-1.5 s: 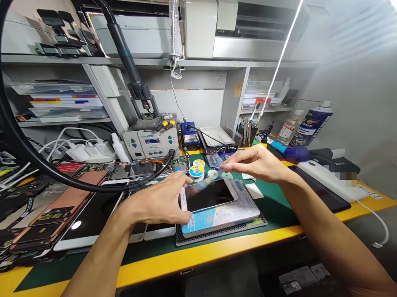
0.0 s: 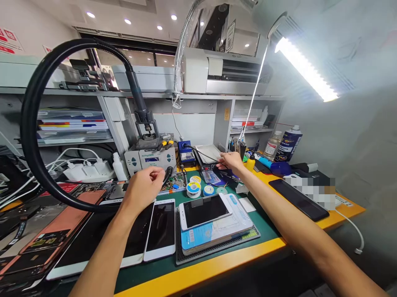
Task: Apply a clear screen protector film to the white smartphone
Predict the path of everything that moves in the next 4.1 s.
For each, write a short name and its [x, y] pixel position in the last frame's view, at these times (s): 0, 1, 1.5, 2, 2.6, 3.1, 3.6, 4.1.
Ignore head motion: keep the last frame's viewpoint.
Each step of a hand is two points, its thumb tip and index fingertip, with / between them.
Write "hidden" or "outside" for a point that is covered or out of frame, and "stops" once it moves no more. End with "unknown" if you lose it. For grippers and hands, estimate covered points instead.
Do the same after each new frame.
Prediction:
clear screen protector film: [211, 154] hidden hidden [213, 165] [200, 184] [199, 189] [198, 178] [194, 182]
left hand: [164, 172]/[164, 174] [151, 178]/[145, 173] [149, 193]/[142, 190] [157, 196]/[149, 163] [196, 192]/[182, 183] [204, 190]/[201, 195] [172, 173]/[173, 170] [166, 192]/[162, 193]
right hand: [219, 150]/[219, 151] [233, 141]/[240, 157] [232, 143]/[240, 158] [214, 152]/[216, 165] [204, 172]/[204, 179] [205, 181]/[209, 188] [208, 171]/[205, 169] [210, 170]/[209, 171]

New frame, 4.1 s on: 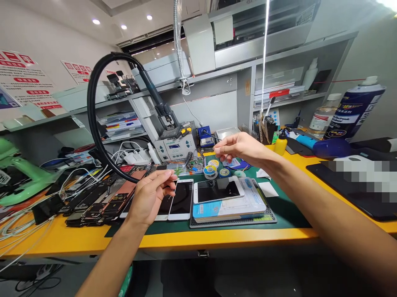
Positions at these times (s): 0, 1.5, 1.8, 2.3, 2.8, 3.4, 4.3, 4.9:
clear screen protector film: [200, 163] [214, 175] [213, 178] [216, 184] [215, 187] [217, 188] [217, 189] [217, 194]
left hand: [173, 171]/[174, 172] [179, 182]/[182, 179] [192, 193]/[187, 166] [196, 195]/[198, 170] [194, 199]/[195, 173] [195, 200]/[197, 177] [195, 201]/[198, 177] [196, 206]/[199, 180]
right hand: [214, 152]/[215, 153] [225, 183]/[218, 161] [232, 185]/[226, 165] [235, 192]/[228, 171] [238, 192]/[228, 173] [240, 196]/[230, 179] [240, 198]/[228, 176] [244, 204]/[230, 182]

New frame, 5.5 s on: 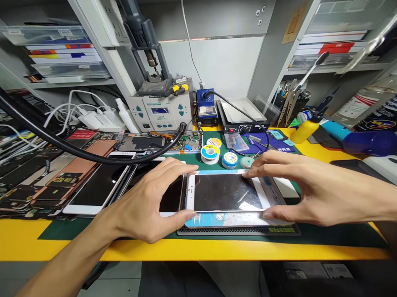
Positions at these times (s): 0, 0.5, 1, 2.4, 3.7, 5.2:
left hand: [188, 208]/[199, 171] [188, 202]/[196, 171] [188, 205]/[197, 173] [186, 205]/[200, 184] [187, 208]/[202, 186] [189, 209]/[199, 176]

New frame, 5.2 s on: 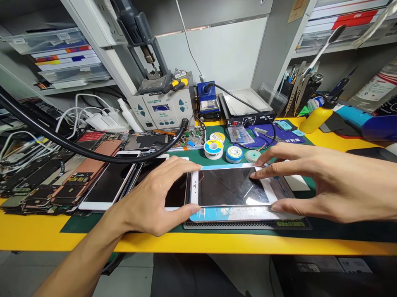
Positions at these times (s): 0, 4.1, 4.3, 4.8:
left hand: [194, 204]/[202, 171] [194, 204]/[203, 174] [194, 205]/[202, 174] [196, 203]/[210, 182]

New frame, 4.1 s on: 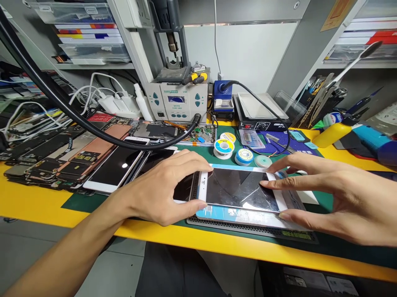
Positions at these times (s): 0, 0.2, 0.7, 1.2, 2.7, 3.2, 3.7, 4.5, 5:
left hand: [201, 199]/[214, 172] [201, 201]/[214, 171] [203, 200]/[221, 180] [204, 195]/[228, 182] [209, 204]/[221, 178] [187, 265]/[201, 253] [196, 274]/[210, 253] [47, 254]/[70, 240] unknown

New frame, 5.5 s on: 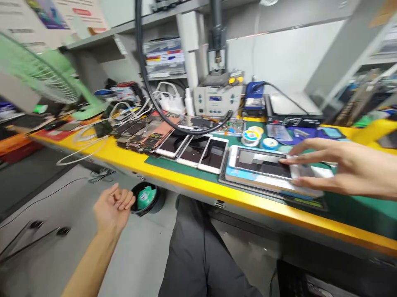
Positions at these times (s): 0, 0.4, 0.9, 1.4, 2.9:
left hand: [123, 180]/[129, 188] [231, 168]/[242, 164] [235, 162]/[250, 153] [230, 163]/[245, 151] [228, 161]/[246, 151]
right hand: [313, 186]/[300, 176] [300, 181]/[287, 165] [299, 179]/[284, 163] [296, 175]/[286, 168] [301, 181]/[285, 164]

